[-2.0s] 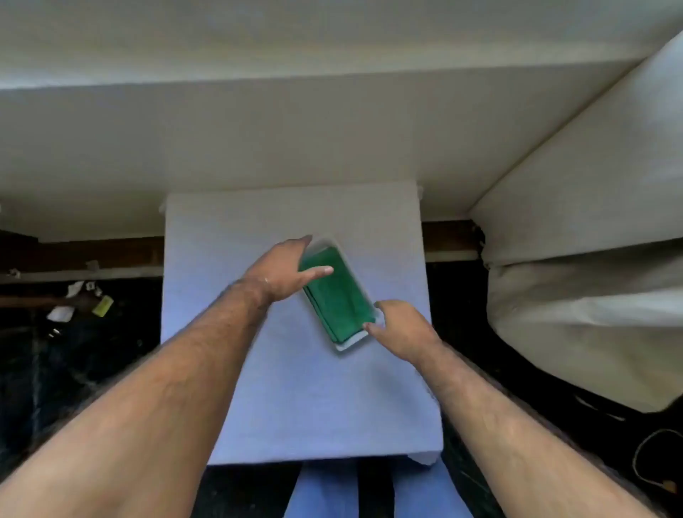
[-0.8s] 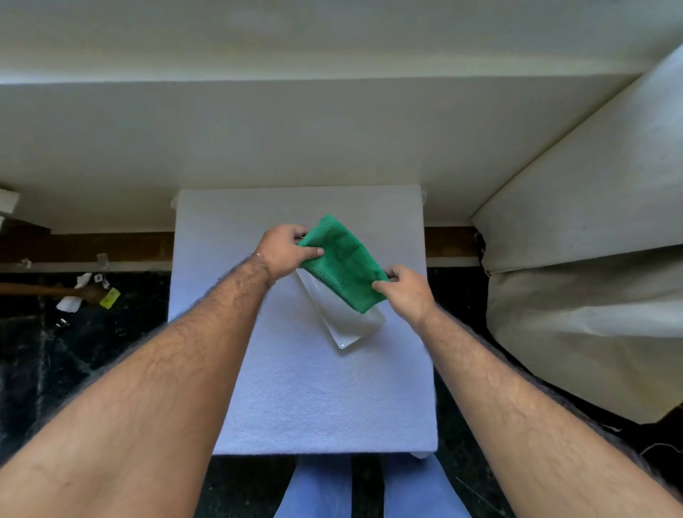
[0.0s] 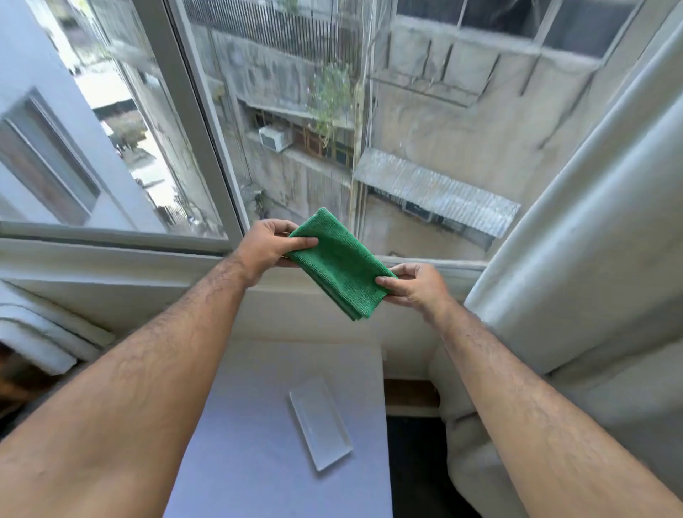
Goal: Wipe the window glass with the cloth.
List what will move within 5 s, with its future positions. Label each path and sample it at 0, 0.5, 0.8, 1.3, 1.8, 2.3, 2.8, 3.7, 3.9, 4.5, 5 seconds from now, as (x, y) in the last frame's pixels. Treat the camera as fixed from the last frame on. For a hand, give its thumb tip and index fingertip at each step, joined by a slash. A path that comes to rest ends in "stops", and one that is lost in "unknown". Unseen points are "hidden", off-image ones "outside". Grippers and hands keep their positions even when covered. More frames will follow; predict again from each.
folded green cloth: (340, 264) (346, 78) outside outside outside outside outside outside outside outside outside
left hand: (313, 247)/(308, 242) (306, 15)/(296, 15) outside outside outside outside outside outside outside outside outside
right hand: (378, 285)/(384, 282) (401, 133)/(418, 130) outside outside outside outside outside outside outside outside outside

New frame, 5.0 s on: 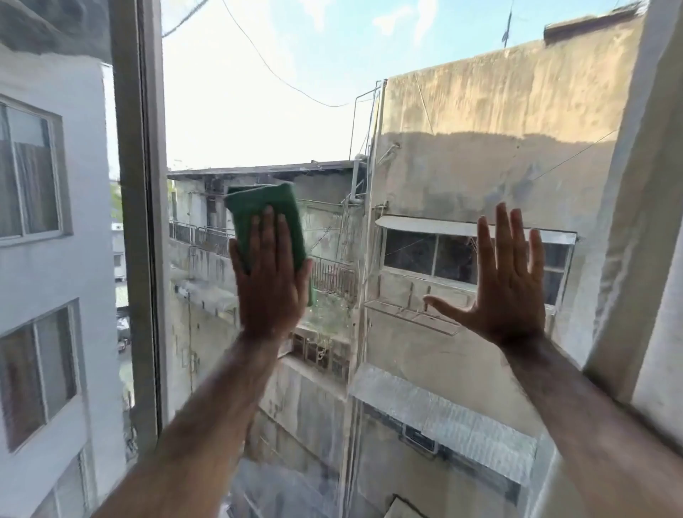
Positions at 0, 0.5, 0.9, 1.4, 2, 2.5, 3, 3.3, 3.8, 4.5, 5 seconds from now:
folded green cloth: (269, 246) (355, 272) (237, 197) (332, 292) (408, 178) (223, 187) (374, 274) (224, 215) (327, 205) (318, 262) (318, 268)
left hand: (305, 254)/(273, 219) (388, 300)/(370, 254) (275, 192)/(232, 172) (351, 323)/(346, 280) (447, 204)/(422, 157) (261, 194)/(227, 158) (397, 306)/(387, 259) (262, 214)/(223, 186) (365, 222)/(339, 180) (315, 235)/(302, 193) (310, 230)/(306, 209)

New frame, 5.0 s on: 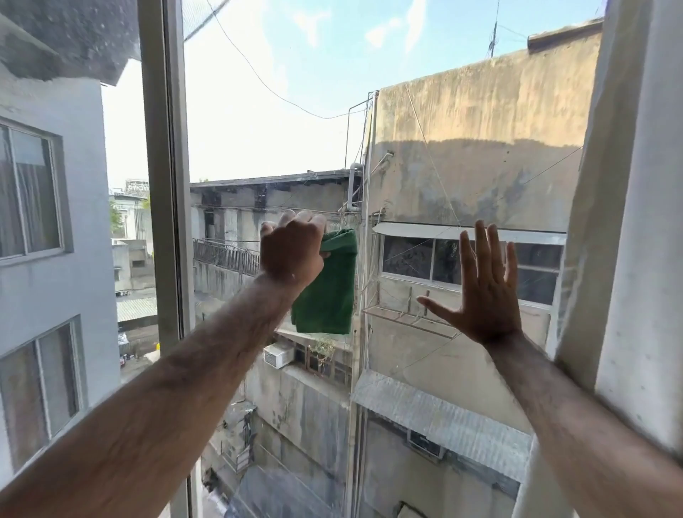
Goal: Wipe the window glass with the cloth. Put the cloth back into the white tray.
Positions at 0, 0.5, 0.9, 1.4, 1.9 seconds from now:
folded green cloth: (326, 281) (334, 267) (312, 331) outside outside
left hand: (318, 248)/(313, 231) (311, 240)/(292, 232) (254, 329)/(259, 329) outside outside
right hand: (419, 294)/(471, 233) (346, 307)/(364, 289) (358, 328)/(358, 327) outside outside

